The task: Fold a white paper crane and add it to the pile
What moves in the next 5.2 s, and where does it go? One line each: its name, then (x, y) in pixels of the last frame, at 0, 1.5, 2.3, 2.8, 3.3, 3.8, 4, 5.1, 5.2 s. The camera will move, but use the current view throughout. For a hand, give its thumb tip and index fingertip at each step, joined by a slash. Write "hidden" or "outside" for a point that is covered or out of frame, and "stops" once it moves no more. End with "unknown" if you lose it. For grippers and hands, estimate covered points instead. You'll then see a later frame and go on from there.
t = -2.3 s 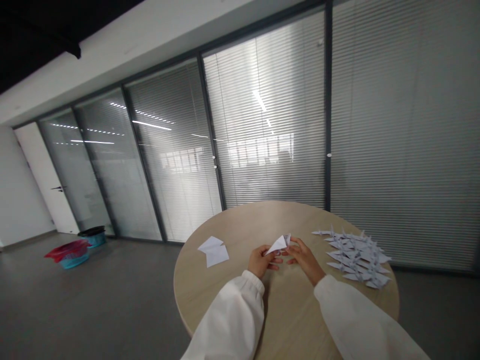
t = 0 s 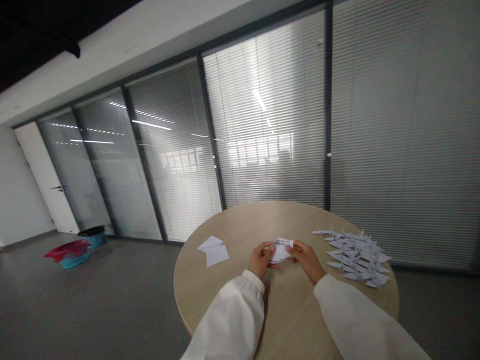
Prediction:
left hand: (276, 246)/(277, 245) (273, 245)/(275, 248) (275, 246)/(276, 250) (271, 241)/(275, 252) (271, 242)/(278, 246) (275, 245)/(279, 246) (275, 245)/(279, 246) (280, 256)/(274, 244) (280, 256)/(273, 244)

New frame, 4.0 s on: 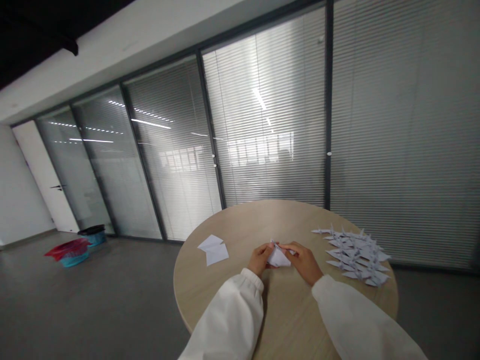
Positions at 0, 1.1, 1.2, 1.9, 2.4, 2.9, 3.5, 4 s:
left hand: (274, 244)/(278, 245) (280, 255)/(273, 243) (279, 255)/(273, 243) (271, 241)/(278, 248) (282, 253)/(281, 244) (278, 257)/(282, 250) (277, 251)/(276, 249) (276, 249)/(275, 248)

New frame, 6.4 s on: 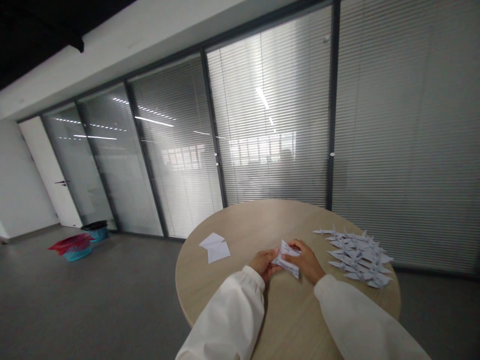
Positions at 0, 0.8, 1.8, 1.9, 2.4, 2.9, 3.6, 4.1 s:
partly folded white paper crane: (287, 259) (287, 263) (283, 269) (282, 268) (271, 250) (271, 250) (272, 246) (277, 244)
left hand: (279, 250)/(284, 253) (281, 251)/(282, 255) (283, 253)/(282, 254) (283, 251)/(280, 255) (264, 238)/(262, 243) (263, 237)/(261, 243) (263, 238)/(260, 242) (271, 241)/(270, 237)
right hand: (285, 256)/(286, 249) (285, 249)/(284, 248) (283, 254)/(282, 257) (283, 254)/(281, 256) (280, 259)/(276, 261) (281, 257)/(277, 261) (284, 251)/(281, 248) (290, 244)/(287, 241)

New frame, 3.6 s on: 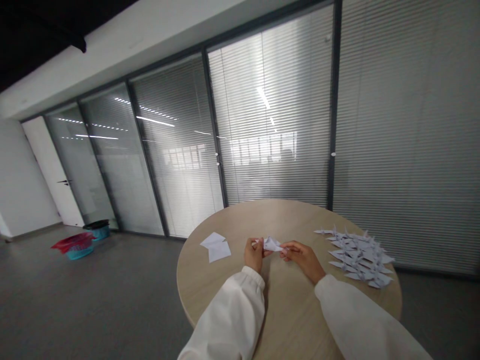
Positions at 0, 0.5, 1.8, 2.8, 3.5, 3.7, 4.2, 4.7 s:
partly folded white paper crane: (272, 245) (278, 243) (280, 247) (281, 243) stops
left hand: (264, 237)/(260, 241) (271, 241)/(271, 236) (275, 243)/(275, 243) (269, 238)/(270, 232) (276, 244)/(276, 239) (275, 243)/(274, 237) stops
right hand: (285, 250)/(282, 247) (290, 244)/(287, 241) (288, 247)/(285, 247) (295, 242)/(291, 240) stops

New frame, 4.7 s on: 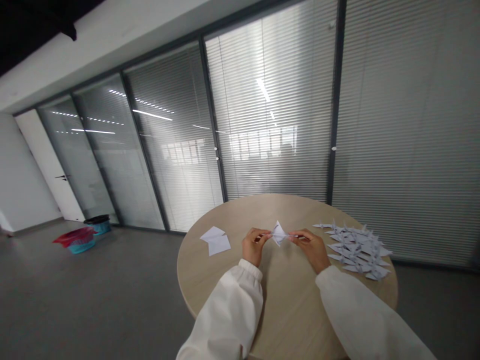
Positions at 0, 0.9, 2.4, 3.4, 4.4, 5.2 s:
partly folded white paper crane: (278, 234) (280, 233) (278, 236) (278, 236) (282, 245) (276, 242)
left hand: (271, 235)/(271, 233) (267, 232)/(267, 229) (270, 234)/(269, 233) (266, 231)/(263, 223) (278, 242)/(279, 235) (273, 237)/(277, 245)

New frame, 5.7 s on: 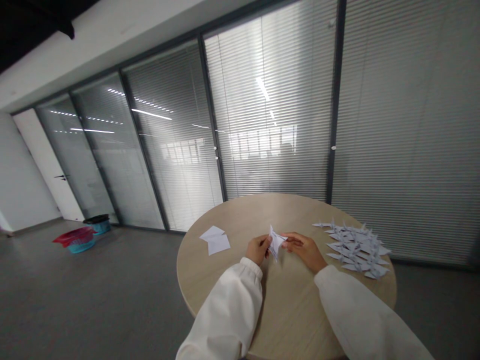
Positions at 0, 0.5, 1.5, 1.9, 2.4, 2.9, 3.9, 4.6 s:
partly folded white paper crane: (275, 242) (280, 235) (280, 234) (281, 232) (280, 234) (281, 235) (279, 241) (279, 240)
left hand: (272, 238)/(275, 246) (272, 234)/(272, 226) (270, 234)/(271, 231) (269, 233)/(270, 231) (275, 240)/(275, 228) (273, 237)/(274, 232) stops
right hand: (286, 244)/(281, 236) (292, 236)/(288, 234) (295, 234)/(292, 233) (296, 233)/(293, 232) (293, 236)/(289, 230) (292, 236)/(289, 233) (288, 238)/(284, 239) (288, 239)/(284, 241)

